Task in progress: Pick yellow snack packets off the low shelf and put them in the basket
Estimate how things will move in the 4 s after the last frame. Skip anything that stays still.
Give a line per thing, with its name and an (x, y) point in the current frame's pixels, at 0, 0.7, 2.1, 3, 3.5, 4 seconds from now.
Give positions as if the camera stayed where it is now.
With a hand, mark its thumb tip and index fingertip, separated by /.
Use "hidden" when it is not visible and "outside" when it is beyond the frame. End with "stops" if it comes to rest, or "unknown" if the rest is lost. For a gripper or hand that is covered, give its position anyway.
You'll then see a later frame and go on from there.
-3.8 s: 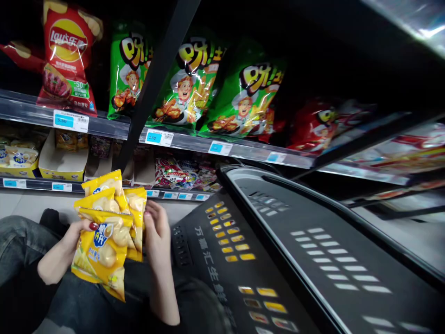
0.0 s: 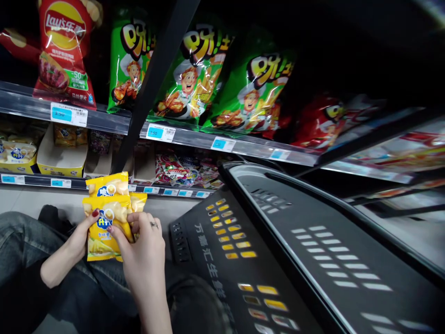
bunch of yellow snack packets: (115, 204) (104, 213) (110, 232) (112, 227) (115, 237) (113, 236)
yellow snack packet: (108, 229) (209, 240) hidden hidden hidden hidden
yellow snack packet: hidden hidden hidden hidden (110, 218) (144, 204)
left hand: (103, 212)/(108, 207) (89, 202)/(96, 195) (84, 202)/(97, 197) (92, 210)/(102, 206) (114, 218)/(120, 217) (115, 237)/(118, 218)
right hand: (114, 224)/(126, 225) (180, 216)/(173, 225) unknown

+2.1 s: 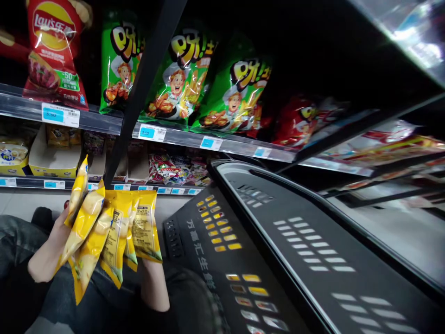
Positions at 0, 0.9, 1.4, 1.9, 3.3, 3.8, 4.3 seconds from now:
yellow snack packet: hidden hidden (104, 218) (137, 203) hidden hidden hidden
left hand: (77, 203)/(91, 197) (86, 210)/(96, 206) (108, 218)/(114, 217) (109, 236)/(112, 217) (74, 236)/(77, 222) unknown

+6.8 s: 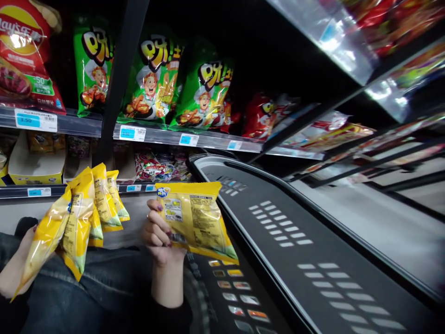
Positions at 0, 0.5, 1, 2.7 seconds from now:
bunch of yellow snack packets: hidden hidden (92, 235) (87, 221)

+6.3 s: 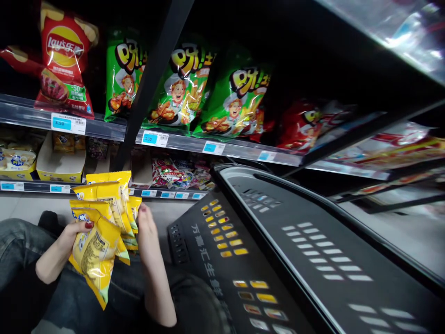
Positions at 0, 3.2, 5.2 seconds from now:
yellow snack packet: (96, 252) outside outside
right hand: (148, 209)/(142, 204) outside outside

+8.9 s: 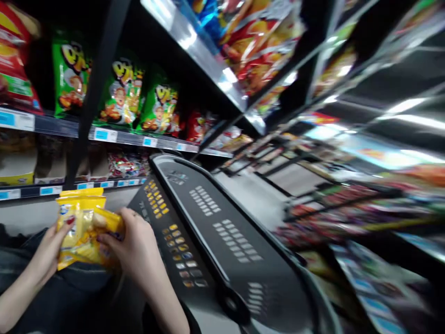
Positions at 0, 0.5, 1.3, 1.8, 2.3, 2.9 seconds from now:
bunch of yellow snack packets: (79, 223) (71, 216) (74, 217) (79, 219) (81, 216) (59, 202)
yellow snack packet: (103, 237) (268, 263) hidden hidden hidden hidden
left hand: (78, 220)/(79, 213) (67, 211)/(69, 203) (72, 210)/(72, 205) (73, 212)/(76, 207) (69, 207)/(74, 205) (51, 198)/(55, 193)
right hand: (103, 237)/(115, 228) (278, 255)/(279, 252) (209, 257)/(200, 258) unknown

